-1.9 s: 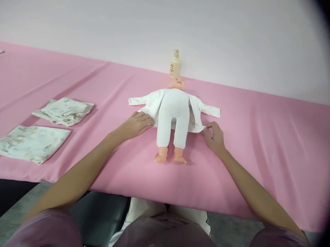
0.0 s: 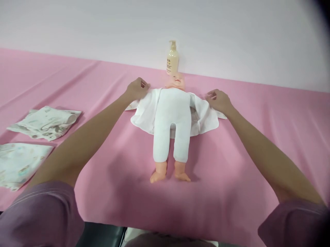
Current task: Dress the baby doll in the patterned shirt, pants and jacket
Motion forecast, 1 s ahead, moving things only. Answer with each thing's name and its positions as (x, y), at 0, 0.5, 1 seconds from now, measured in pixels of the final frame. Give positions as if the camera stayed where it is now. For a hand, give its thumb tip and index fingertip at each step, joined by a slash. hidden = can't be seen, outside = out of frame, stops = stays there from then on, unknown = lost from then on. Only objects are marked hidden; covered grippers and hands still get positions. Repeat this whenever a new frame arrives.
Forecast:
left hand: (149, 85)/(147, 86) (150, 136)/(154, 125) (147, 134)/(153, 126)
right hand: (206, 98)/(207, 96) (210, 138)/(205, 130) (223, 134)/(224, 139)

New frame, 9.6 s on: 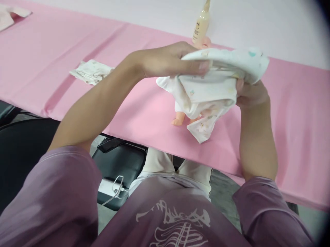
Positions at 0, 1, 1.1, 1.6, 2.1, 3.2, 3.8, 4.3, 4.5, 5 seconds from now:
patterned baby pants: (211, 84) (209, 89) (203, 92) (194, 103) (192, 117) (185, 125) (183, 125) (189, 121) (191, 115) (194, 115)
left hand: (210, 81)/(208, 81) (204, 97)/(201, 92) (201, 93)/(203, 84) (187, 92)/(185, 88) (181, 110)/(182, 108) (180, 128)/(190, 119) (179, 125)/(186, 120) (180, 116)/(178, 109) (178, 106)/(175, 97) (177, 111)/(176, 103)
right hand: (226, 88)/(211, 76) (220, 88)/(205, 89) (208, 96)/(202, 97) (190, 92)/(196, 97) (185, 107)/(187, 108) (179, 123)/(184, 116) (177, 123)/(187, 113) (183, 121)/(186, 114) (186, 113)/(190, 108) (194, 107)/(194, 101)

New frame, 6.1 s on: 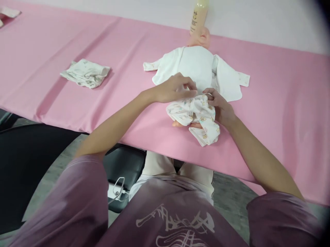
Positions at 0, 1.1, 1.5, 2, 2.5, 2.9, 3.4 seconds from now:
patterned baby pants: (195, 115) (195, 113) (196, 115) (197, 114) (197, 112) (193, 110) (193, 107)
left hand: (195, 94)/(191, 94) (202, 101)/(199, 105) (192, 110)/(199, 106) (188, 110)/(195, 106) (190, 111)/(197, 107) (200, 99)/(198, 104) (193, 102)/(196, 103)
right hand: (205, 102)/(204, 93) (204, 114)/(200, 112) (201, 118)/(194, 111) (204, 101)/(194, 103) (207, 99)/(197, 106) (204, 112)/(194, 108) (207, 107)/(194, 109)

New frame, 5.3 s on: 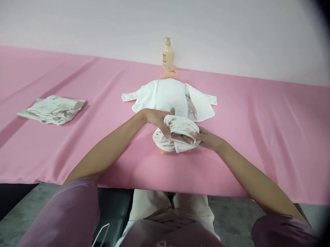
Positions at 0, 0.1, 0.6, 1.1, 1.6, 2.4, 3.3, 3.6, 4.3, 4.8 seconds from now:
patterned baby pants: (176, 132) (175, 133) (179, 144) (187, 147) (185, 146) (178, 136) (174, 133) (173, 132) (170, 123) (169, 123)
left hand: (165, 143)/(176, 136) (169, 142)/(179, 135) (180, 143)/(181, 136) (177, 144)/(183, 135) (181, 145)/(182, 132) (174, 139)/(173, 128) (161, 116)/(159, 125) (160, 115)/(158, 123) (160, 98)/(156, 103) (158, 92)/(155, 103)
right hand: (190, 135)/(181, 139) (185, 141)/(175, 133) (183, 146)/(186, 141) (197, 149)/(199, 150) (191, 146)/(194, 146) (187, 139)/(188, 131) (191, 120)/(193, 125) (187, 113)/(190, 119) (180, 100)/(186, 105) (179, 96)/(184, 102)

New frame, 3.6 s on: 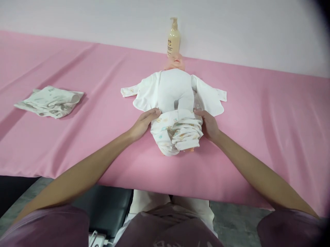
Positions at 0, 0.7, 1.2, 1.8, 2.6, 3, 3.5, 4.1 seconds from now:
patterned baby pants: (176, 130) (174, 120) (173, 120) (172, 118) (175, 106) (171, 108) (170, 118) (170, 120)
baby doll: (176, 92) (176, 92) (176, 92) (176, 92) (173, 72) (173, 72) (172, 81) (174, 81)
left hand: (162, 111)/(160, 120) (163, 92)/(159, 98) (161, 85)/(158, 97) (166, 90)/(160, 94) (164, 71)/(158, 82) (160, 68)/(154, 82) (162, 80)/(156, 92) (158, 103)/(158, 98)
right hand: (193, 110)/(196, 117) (186, 94)/(192, 100) (185, 90)/(190, 97) (182, 93)/(186, 97) (183, 72)/(189, 83) (183, 67)/(187, 83) (184, 85)/(181, 90) (190, 103)/(189, 98)

